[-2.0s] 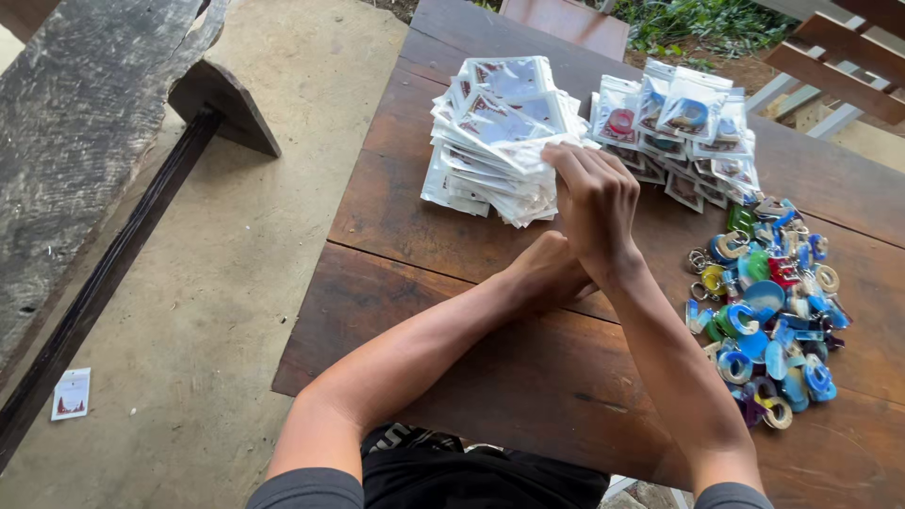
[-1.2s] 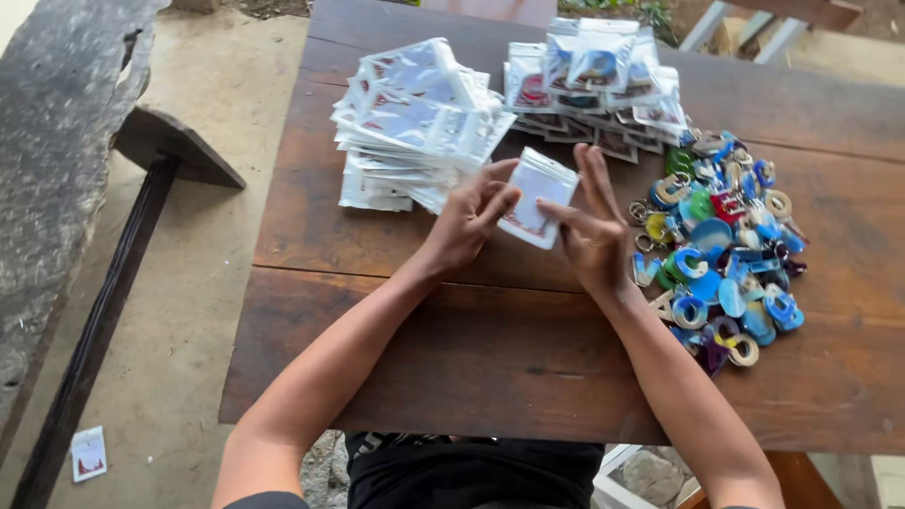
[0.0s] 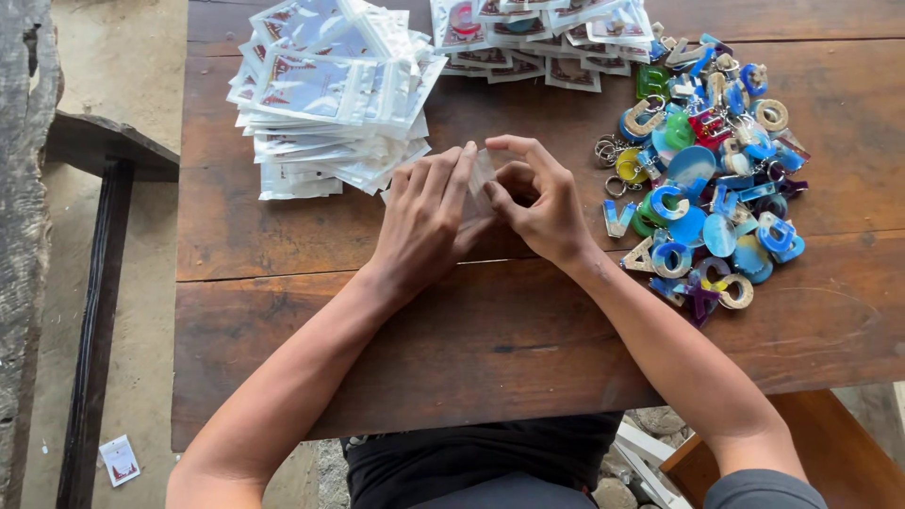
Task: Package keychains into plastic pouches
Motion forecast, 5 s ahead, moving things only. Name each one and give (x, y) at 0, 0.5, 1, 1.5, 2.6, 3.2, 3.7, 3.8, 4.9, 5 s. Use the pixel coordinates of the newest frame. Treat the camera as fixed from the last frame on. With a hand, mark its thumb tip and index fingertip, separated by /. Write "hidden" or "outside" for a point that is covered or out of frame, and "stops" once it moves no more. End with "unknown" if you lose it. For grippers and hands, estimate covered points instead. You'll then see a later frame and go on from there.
right hand: (490, 184)/(487, 143) (492, 184)/(485, 143) (493, 178)/(487, 146) (491, 180)/(485, 149) (491, 171)/(477, 184) (487, 178)/(471, 203) (509, 165)/(470, 186) (543, 148)/(491, 179) (584, 216)/(588, 182) (599, 238)/(591, 209)

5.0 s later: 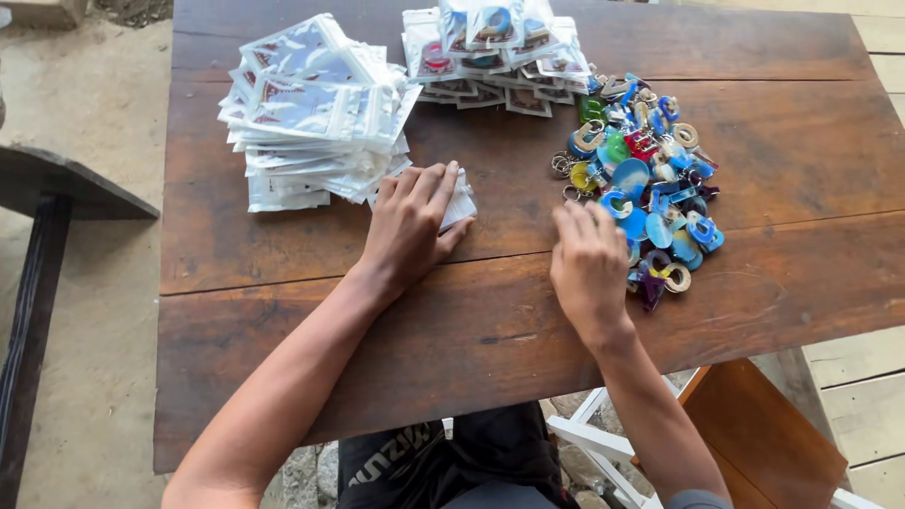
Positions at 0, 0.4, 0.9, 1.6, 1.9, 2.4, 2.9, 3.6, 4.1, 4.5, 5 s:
white plastic zip pouch with printed card: (457, 202) (457, 201) (453, 202) (445, 195) (442, 191) (443, 199) (444, 193) (447, 199) (448, 202) (448, 201) (447, 194)
blue letter V keychain: hidden (526, 234) (507, 221) (466, 160) (465, 161) (455, 175) (460, 177) (460, 183) (460, 189) (457, 188) (449, 197)
left hand: (467, 219)/(456, 165) (469, 219)/(457, 162) (467, 219)/(454, 164) (459, 211)/(444, 156) (455, 204)/(434, 153) (460, 202)/(445, 162) (473, 200)/(447, 151) (474, 206)/(452, 155) (471, 208)/(452, 158) (471, 211)/(451, 156) (471, 208)/(446, 154)
right hand: (565, 237)/(556, 212) (541, 245)/(527, 235) (488, 232)/(491, 205) (466, 165)/(467, 143) (469, 166)/(468, 144) (456, 181)/(461, 158) (465, 179)/(469, 162) (465, 180)/(472, 167) (465, 180)/(468, 169) (464, 176)/(464, 165) (478, 175)/(463, 155)

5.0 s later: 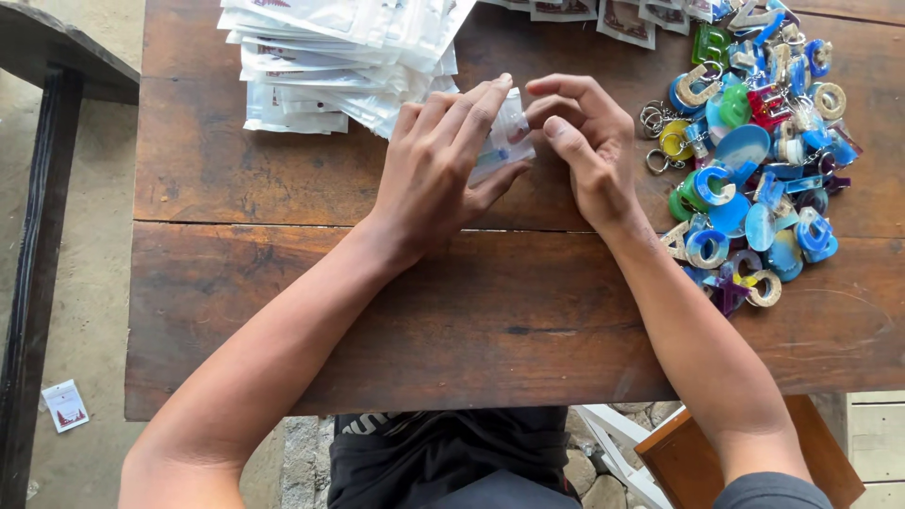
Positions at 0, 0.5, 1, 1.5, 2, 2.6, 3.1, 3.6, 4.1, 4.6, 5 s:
white plastic zip pouch with printed card: (499, 141) (496, 142) (498, 140) (499, 143) (502, 150) (519, 121) (514, 121) (518, 123) (515, 106) (526, 113) (537, 139)
blue letter V keychain: (502, 147) (487, 154) (483, 154) hidden hidden (507, 128) (499, 129) (500, 130) (492, 125) (510, 138) (528, 166)
left hand: (528, 163)/(508, 84) (529, 160)/(507, 83) (527, 160)/(505, 80) (529, 162)/(506, 79) (528, 168)/(512, 80) (512, 176)/(491, 58) (506, 169)/(495, 64) (515, 166)/(499, 68) (522, 148)/(483, 60) (527, 154)/(494, 70) (508, 143)/(507, 79)
right hand: (548, 122)/(532, 89) (548, 126)/(522, 94) (541, 134)/(518, 76) (517, 157)/(504, 81) (513, 165)/(495, 84) (553, 103)/(569, 55) (543, 120)/(555, 46) (530, 124)/(554, 56) (538, 113)/(605, 38) (557, 97)/(573, 83) (549, 112)/(551, 108)

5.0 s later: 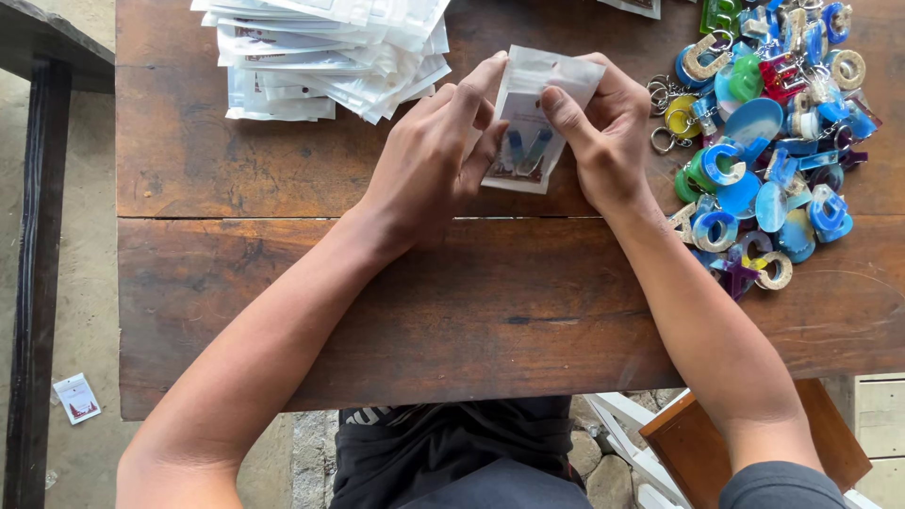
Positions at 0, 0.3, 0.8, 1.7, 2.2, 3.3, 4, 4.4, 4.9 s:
white plastic zip pouch with printed card: (534, 120) (533, 133) (537, 142) (516, 117) (530, 126) (496, 114) (490, 121) (503, 120) (521, 133)
blue letter V keychain: (526, 150) (529, 161) (535, 168) (516, 145) (540, 154) (487, 149) (491, 151) (507, 151) (524, 163)
left hand: (504, 126)/(501, 57) (509, 128)/(501, 77) (510, 130)/(504, 98) (474, 93)/(469, 99) (511, 138)/(484, 164) (455, 81)/(444, 110) (463, 101)/(449, 116) (472, 112)/(458, 118) (503, 128)/(491, 104)
right hand: (547, 91)/(550, 87) (548, 96)/(551, 101) (552, 106)/(551, 110) (549, 86)/(540, 112) (560, 84)/(572, 134) (521, 134)/(538, 149) (524, 115)/(536, 155) (545, 110)/(547, 150) (565, 93)/(565, 139)

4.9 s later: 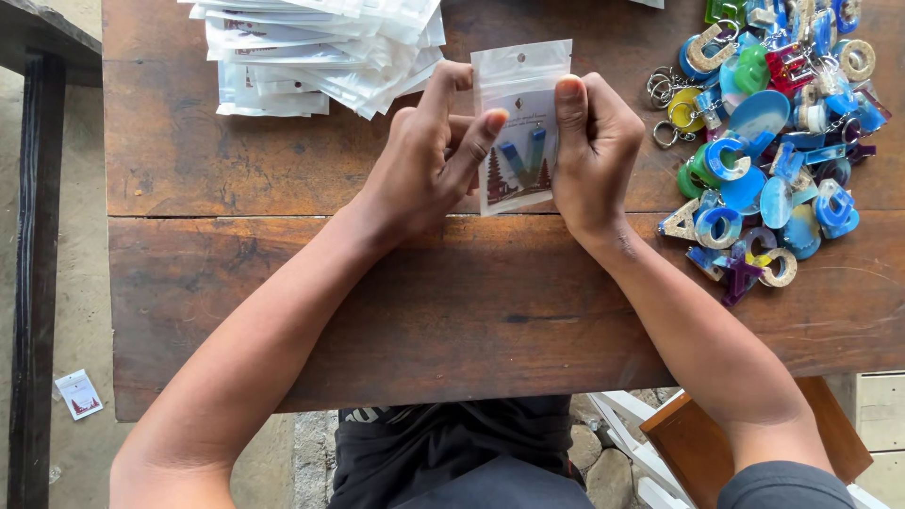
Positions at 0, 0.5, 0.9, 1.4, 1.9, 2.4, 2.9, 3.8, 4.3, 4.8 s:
white plastic zip pouch with printed card: (520, 127) (537, 113) (539, 72) (516, 49) (520, 36) (514, 31) outside outside outside outside
blue letter V keychain: (523, 158) (534, 147) (535, 106) (519, 69) (524, 45) (523, 45) (560, 17) outside outside outside
left hand: (502, 123)/(489, 98) (526, 154)/(487, 190) (525, 155)/(503, 175) (512, 121)/(498, 167) (496, 97)/(500, 121) (513, 128)/(494, 146) (507, 156)/(491, 155) (516, 154)/(483, 160) (515, 149)/(482, 160) (512, 155)/(497, 162)
right hand: (566, 86)/(566, 133) (589, 77)/(581, 129) (592, 84)/(556, 97) (542, 95)/(535, 141) (558, 77)/(537, 120) (559, 69)/(547, 91) (582, 50)/(577, 45) outside outside outside

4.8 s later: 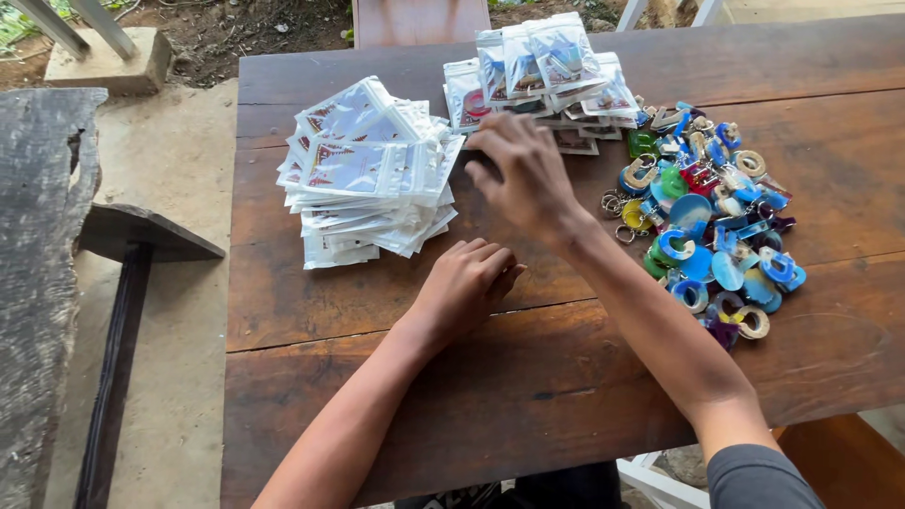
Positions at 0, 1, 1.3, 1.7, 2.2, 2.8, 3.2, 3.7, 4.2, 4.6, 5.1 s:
blue and wood letter U keychain: (638, 175) hidden hidden (656, 142) (574, 178) (504, 223) (501, 223) hidden hidden hidden hidden
white plastic zip pouch with printed card: (363, 167) (363, 167) (363, 167) (363, 167) (363, 167) (363, 167) (363, 167) (363, 167) (362, 166) (369, 159) (493, 223)
left hand: (514, 267)/(505, 274) (521, 273)/(512, 277) (527, 269)/(511, 277) (526, 268)/(510, 278) (527, 267)/(526, 221) (488, 243)/(485, 194) (491, 246)/(506, 235) (485, 251)/(491, 244) (488, 249)/(487, 250) (500, 260)/(489, 267) (496, 255)/(496, 244)
right hand: (472, 164)/(470, 149) (620, 185)/(624, 159) (631, 168)/(622, 153) (628, 154)/(624, 149) (580, 176)/(562, 162) (519, 208)/(506, 202) (516, 210)/(513, 205) (384, 211)/(364, 170) (379, 190)/(375, 185) (391, 153)/(374, 160) (514, 215)/(517, 224)

